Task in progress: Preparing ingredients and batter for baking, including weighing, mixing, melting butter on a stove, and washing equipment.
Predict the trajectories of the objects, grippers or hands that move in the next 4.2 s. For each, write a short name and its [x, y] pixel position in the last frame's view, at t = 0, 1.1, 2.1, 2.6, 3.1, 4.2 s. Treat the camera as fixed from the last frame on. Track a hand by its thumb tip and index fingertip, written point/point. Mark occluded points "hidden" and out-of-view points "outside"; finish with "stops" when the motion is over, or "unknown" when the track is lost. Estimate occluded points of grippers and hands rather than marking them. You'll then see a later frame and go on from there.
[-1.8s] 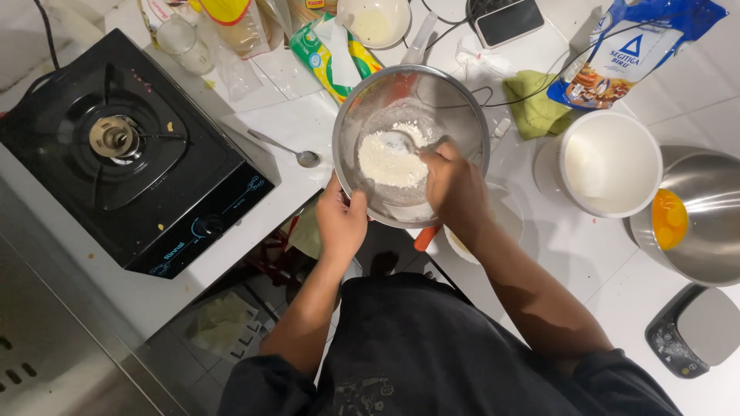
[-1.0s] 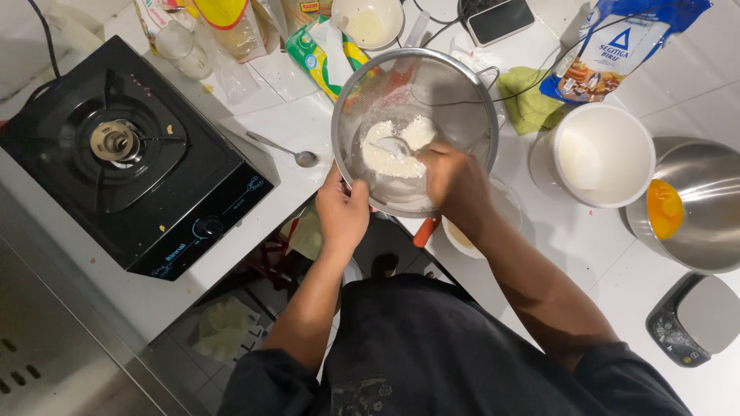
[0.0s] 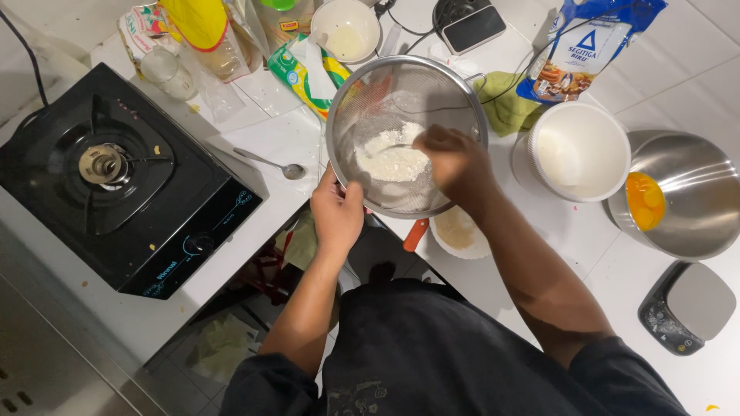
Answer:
metal mesh sieve: [407, 136] [448, 174] [479, 213] [490, 216] stops
floury metal spoon: [407, 147] [492, 143] [482, 223] [498, 235] stops
left hand: [350, 190]/[359, 175] [382, 214]/[389, 205] [432, 215]/[415, 200] unknown
right hand: [434, 147]/[420, 150] [522, 166]/[510, 157] [489, 248]/[487, 236] outside/[542, 415] outside outside

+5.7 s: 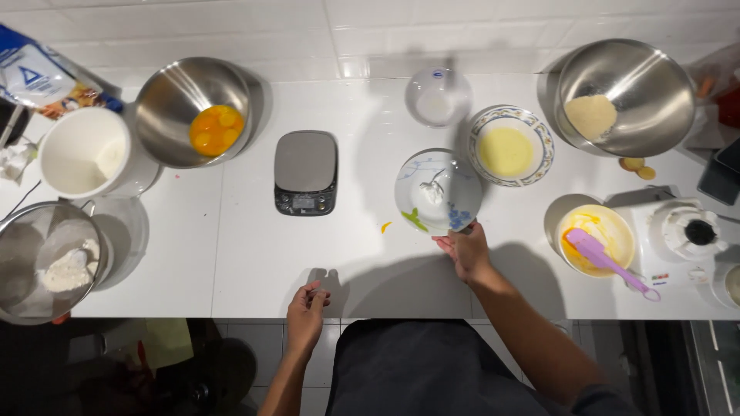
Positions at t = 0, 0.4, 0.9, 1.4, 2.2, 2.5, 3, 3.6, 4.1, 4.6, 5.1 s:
white plate with blue flowers: [438, 192] [431, 175] [437, 169] stops
steel saucepan with black handle: hidden hidden hidden [274, 252] [274, 252] [274, 252] [274, 252] [274, 252] [274, 252] [280, 238] [265, 251]
left hand: [319, 293]/[320, 285] [296, 349]/[295, 339] unknown
right hand: [449, 232]/[458, 221] [443, 208]/[443, 207] [461, 345]/[459, 332] outside outside outside outside [425, 401]/[433, 384] [342, 298]/[347, 287] [323, 240]/[326, 231] [302, 258]/[311, 250]

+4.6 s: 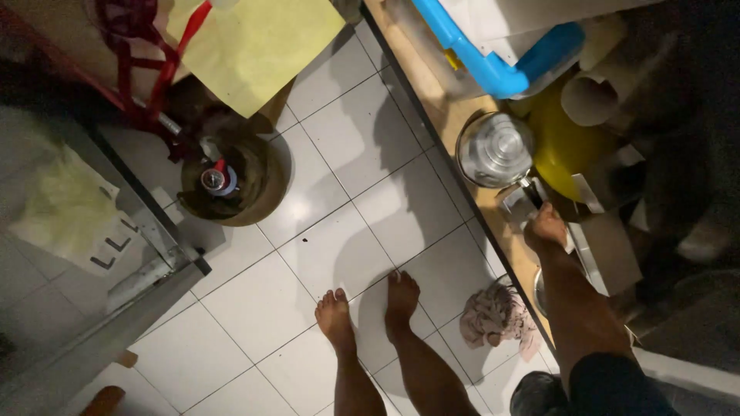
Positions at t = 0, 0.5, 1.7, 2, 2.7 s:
steel saucepan with black handle: [496, 149] [489, 151] hidden outside outside
left hand: [336, 299]/[338, 297] [337, 300]/[335, 298] outside outside outside
right hand: [536, 221]/[545, 211] [512, 217]/[532, 222] outside outside outside

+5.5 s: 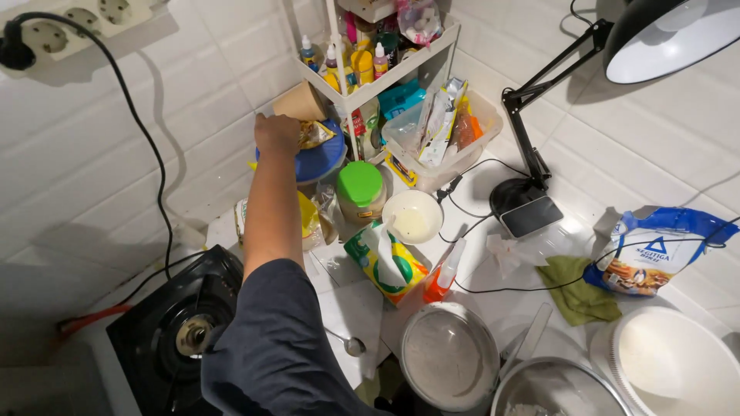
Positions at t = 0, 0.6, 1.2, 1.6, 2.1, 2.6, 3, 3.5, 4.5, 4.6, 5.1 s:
yellow margarine packet: [312, 134] [349, 158] outside outside outside outside outside outside outside outside outside
left hand: [286, 133]/[291, 134] [304, 145]/[308, 149] outside outside outside outside outside outside outside outside outside

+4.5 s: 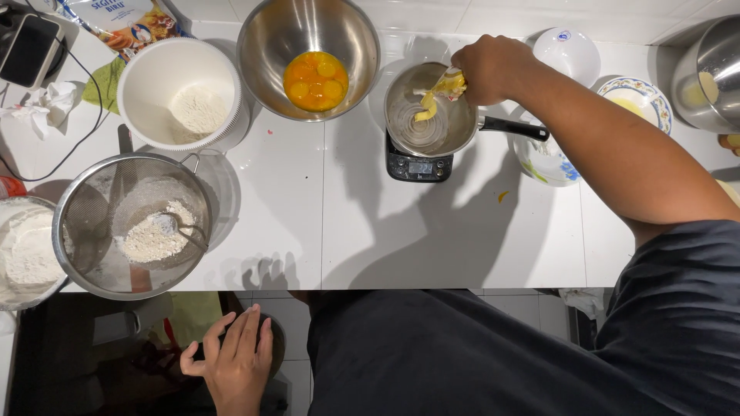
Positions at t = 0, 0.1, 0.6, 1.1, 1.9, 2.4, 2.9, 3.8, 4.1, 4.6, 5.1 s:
yellow margarine packet: [452, 84] [455, 87] [449, 98] [463, 90] [469, 87] [479, 79] [481, 73] [473, 71] [467, 87] [463, 86] [465, 79]
left hand: [262, 317]/[257, 313] [264, 315]/[258, 311] [294, 298]/[278, 287] [403, 144]/[400, 139] [379, 137]/[372, 131] [271, 260]/[271, 252] [257, 289]/[256, 280] [259, 302]/[255, 291] stops
right hand: [477, 92]/[467, 78] [486, 87]/[474, 77] [478, 102]/[472, 100] [469, 109]/[480, 80] [502, 85]/[485, 66] [500, 81]/[496, 57] [514, 69]/[519, 58] [481, 93]/[488, 47] [507, 84]/[499, 71] [503, 80]/[493, 81] [497, 87]/[488, 75]

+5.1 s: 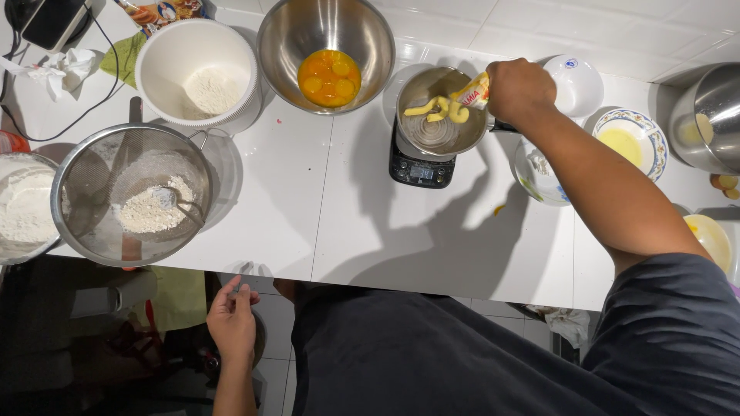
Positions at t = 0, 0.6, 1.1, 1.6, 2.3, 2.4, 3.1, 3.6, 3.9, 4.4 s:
yellow margarine packet: [474, 91] [470, 81] [468, 94] [474, 92] [465, 92] [466, 91] [470, 84] [472, 93] [469, 88] [458, 98]
right hand: [504, 101]/[496, 90] [471, 106]/[484, 64] [498, 89]/[496, 87] [507, 92]/[498, 87] [482, 106]/[486, 97] [483, 106]/[488, 96] [478, 104]/[493, 87] [502, 99]/[500, 95] [490, 102]/[493, 91] [481, 112]/[484, 102]

